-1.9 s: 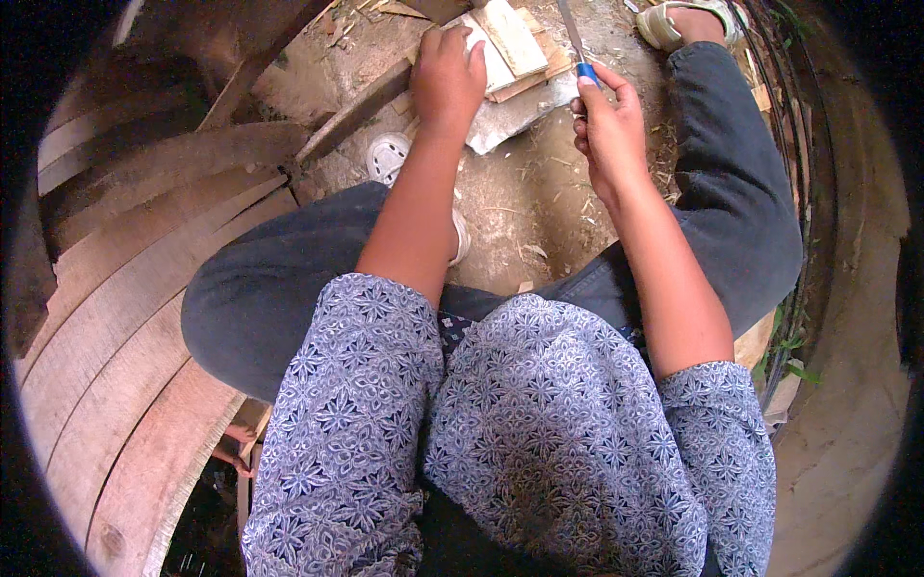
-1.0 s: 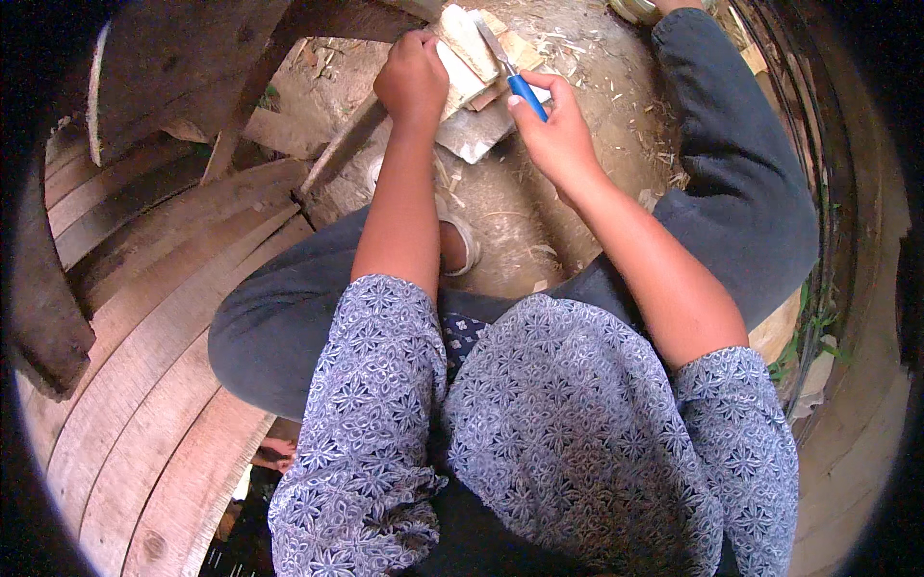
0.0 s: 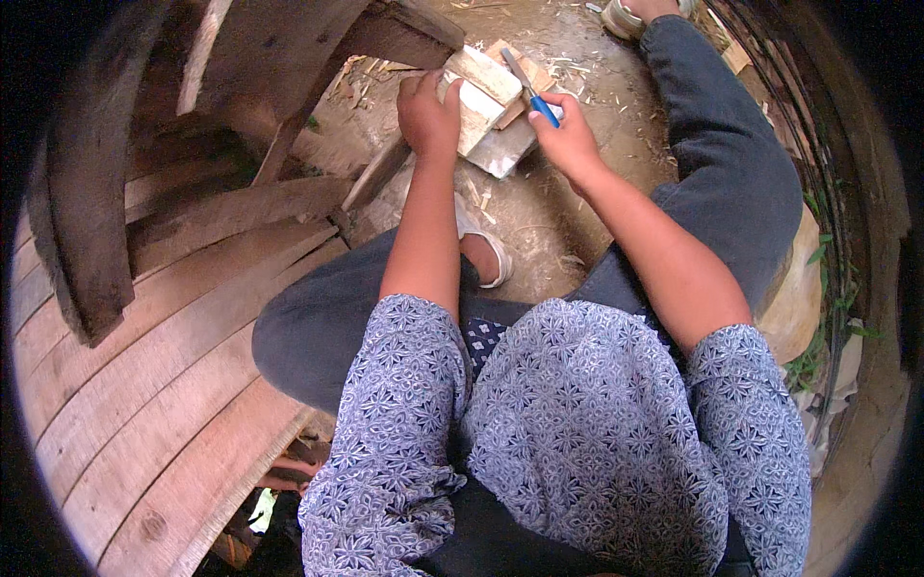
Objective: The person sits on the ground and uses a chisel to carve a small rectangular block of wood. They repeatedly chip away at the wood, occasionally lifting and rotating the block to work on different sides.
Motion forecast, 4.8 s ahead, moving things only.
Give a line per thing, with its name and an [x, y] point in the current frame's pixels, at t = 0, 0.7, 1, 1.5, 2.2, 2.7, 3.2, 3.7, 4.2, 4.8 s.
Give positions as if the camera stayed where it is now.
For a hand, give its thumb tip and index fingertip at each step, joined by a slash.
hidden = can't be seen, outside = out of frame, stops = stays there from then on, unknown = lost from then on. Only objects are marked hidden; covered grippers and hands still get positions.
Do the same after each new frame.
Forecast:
blue-handled chisel: [530, 89] [529, 96] [513, 108] [519, 105] [515, 105] [512, 102] [514, 103] [559, 72] [525, 97] [521, 96]
left hand: [457, 82]/[441, 78] [437, 75]/[430, 79] [434, 82]/[432, 83] [436, 77]/[434, 80] [454, 85]/[448, 84] [451, 85]/[444, 86] [397, 82]/[391, 85] [465, 87]/[421, 79] [498, 104]/[435, 78] [453, 94]/[440, 83]
right hand: [532, 114]/[544, 99] [535, 122]/[547, 107] [526, 138]/[533, 117] [528, 136]/[539, 116] [524, 135]/[535, 115] [523, 132]/[534, 110] [526, 127]/[539, 109] [564, 96]/[573, 87] [536, 121]/[543, 104] [528, 118]/[537, 100]

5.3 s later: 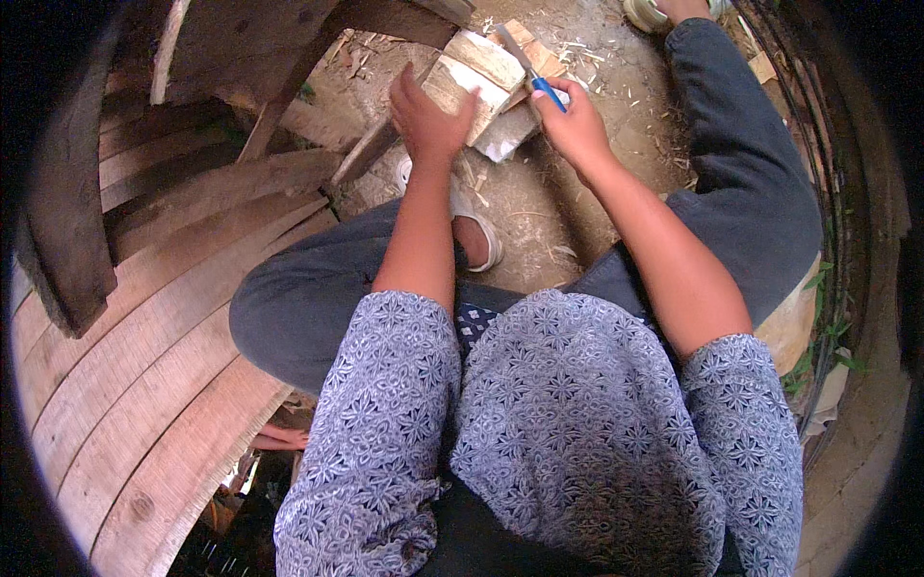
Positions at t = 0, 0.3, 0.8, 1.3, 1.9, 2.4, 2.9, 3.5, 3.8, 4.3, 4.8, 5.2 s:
blue-handled chisel: [531, 72] [553, 54] [545, 62] [673, 227] [787, 373] outside [661, 65] [652, 90] [660, 98] [667, 101] [706, 85] [707, 70]
pale rectangular wooden block: [471, 87] [475, 86] [469, 214] [476, 428] [469, 523] [486, 300] [470, 224] [456, 255] [439, 277] [445, 282] [465, 248] [495, 205]
left hand: [471, 96]/[420, 66] [481, 134]/[426, 71] [414, 265]/[406, 133] [408, 481]/[404, 361] [423, 530]/[449, 503] [424, 405]/[224, 143] [370, 273]/[302, 70] [365, 284]/[313, 132] [418, 365]/[304, 184] [435, 369]/[303, 216] [346, 361]/[294, 85] [357, 129]/[431, 71]
right hand: [535, 94]/[547, 87] [551, 75]/[560, 78] [589, 91]/[560, 104] [664, 407]/[654, 221] [674, 550]/[755, 316] [788, 157]/[691, 76] [772, 225]/[667, 124] [734, 306]/[662, 144] [701, 405]/[670, 151] [703, 434]/[676, 154] [686, 359]/[707, 132] [647, 341]/[724, 117]

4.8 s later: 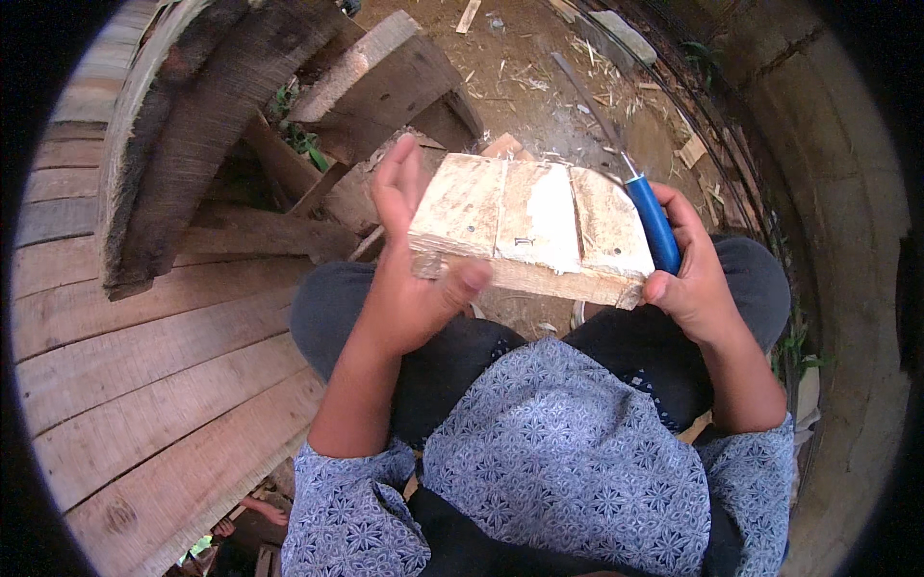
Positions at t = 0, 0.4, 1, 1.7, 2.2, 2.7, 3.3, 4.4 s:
blue-handled chisel: [627, 160] [627, 153] [588, 181] [556, 248] [572, 253] [577, 248] [563, 245] [561, 227]
pale rectangular wooden block: [530, 229] [535, 217] [497, 189] [475, 209] [475, 201] [436, 153] [423, 158] [452, 178]
left hand: [482, 267]/[420, 145] [459, 179]/[480, 159] [453, 177]/[437, 146] [464, 211]/[432, 158] [458, 207]/[422, 158] [450, 198]/[380, 154] [437, 197]/[366, 161] [441, 182]/[399, 150]
right hand: [638, 279]/[634, 188] [619, 301]/[641, 176] [594, 272]/[610, 200] [599, 303]/[590, 259] [628, 303]/[616, 254] [638, 304]/[622, 259] [625, 297]/[609, 254] [616, 279]/[601, 240]

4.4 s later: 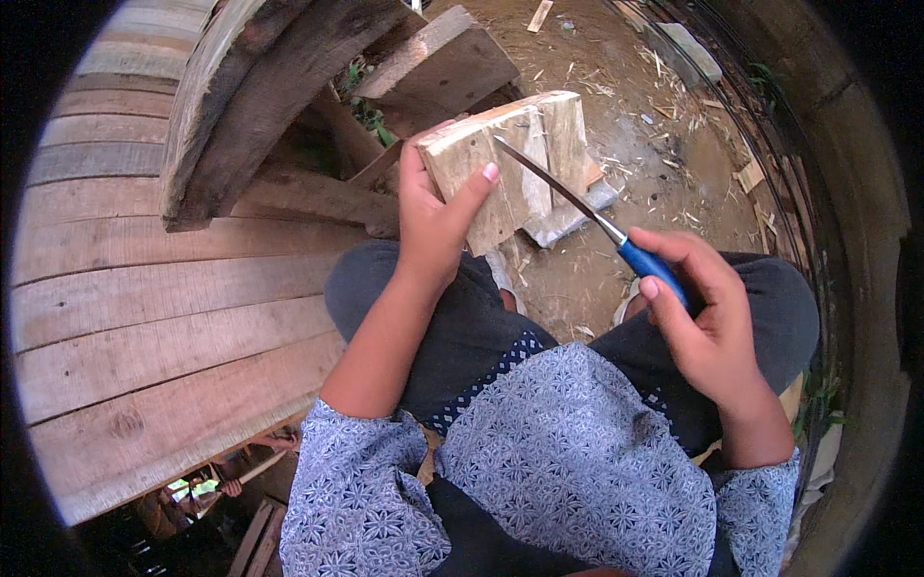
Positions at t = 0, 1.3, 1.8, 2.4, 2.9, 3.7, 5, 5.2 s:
blue-handled chisel: [605, 225] [662, 195] [577, 201] [582, 211] [588, 215] [582, 212] [572, 200] [577, 203]
pale rectangular wooden block: [508, 167] [554, 181] [559, 166] [549, 170] stops
left hand: [495, 168]/[459, 134] [524, 170]/[504, 176] [526, 161]/[502, 172] [602, 199]/[594, 202] [617, 193]/[604, 211] [605, 190]/[594, 206] [594, 176]/[582, 195] [598, 179]/[586, 196]
right hand: [654, 285]/[644, 244] [665, 240]/[673, 195] [586, 230]/[587, 209] [594, 229]/[592, 220] [609, 236]/[604, 224] [590, 230]/[593, 225] [581, 217]/[586, 210] [585, 221]/[590, 214]

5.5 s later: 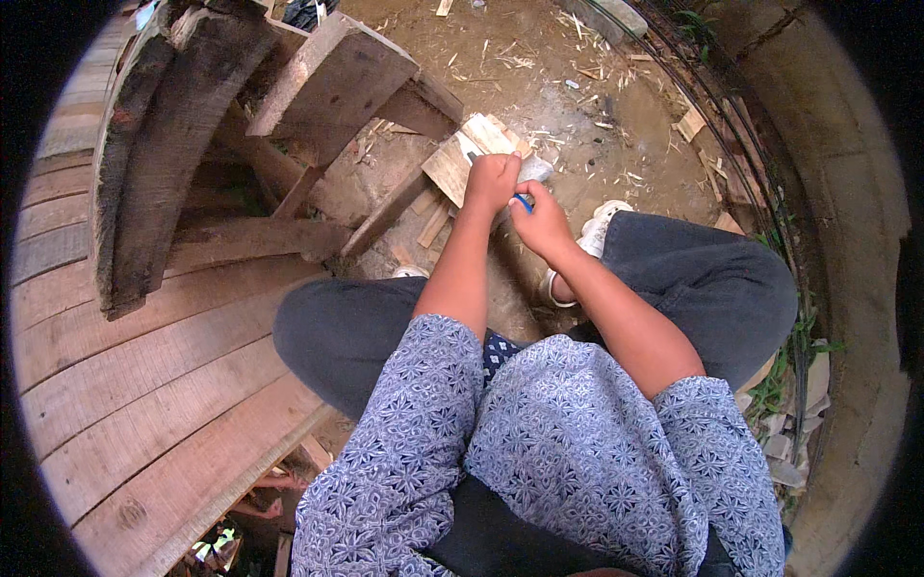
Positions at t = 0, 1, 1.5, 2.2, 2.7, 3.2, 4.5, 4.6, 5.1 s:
right hand: [512, 202]/[516, 192] [500, 186]/[505, 177] [523, 210]/[527, 203] [504, 190]/[509, 182] [514, 205]/[519, 197] [503, 193]/[508, 184] stops

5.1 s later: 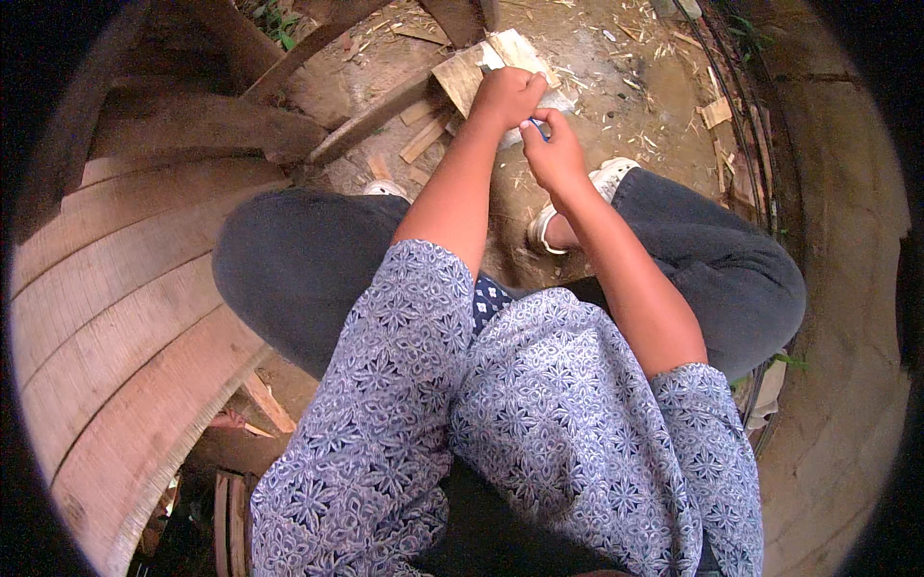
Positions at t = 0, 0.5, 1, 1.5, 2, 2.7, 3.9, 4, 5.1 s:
blue-handled chisel: [518, 104] [518, 104] [528, 112] [511, 87] [533, 110] [527, 106] [523, 90] [522, 87] [515, 82]
left hand: [545, 78]/[528, 98] [545, 75]/[526, 96] [557, 82]/[537, 104] [542, 46]/[520, 77] [564, 71]/[541, 100] [552, 61]/[533, 95] [543, 45]/[530, 79] [544, 43]/[533, 73] [539, 38]/[525, 68]
right hand: [524, 122]/[529, 116] [523, 120]/[528, 116] [533, 128]/[537, 122] [520, 108]/[523, 104] [540, 130]/[544, 121] [537, 125]/[539, 116] [530, 109]/[536, 102] [528, 107]/[534, 103] [522, 104]/[530, 97]

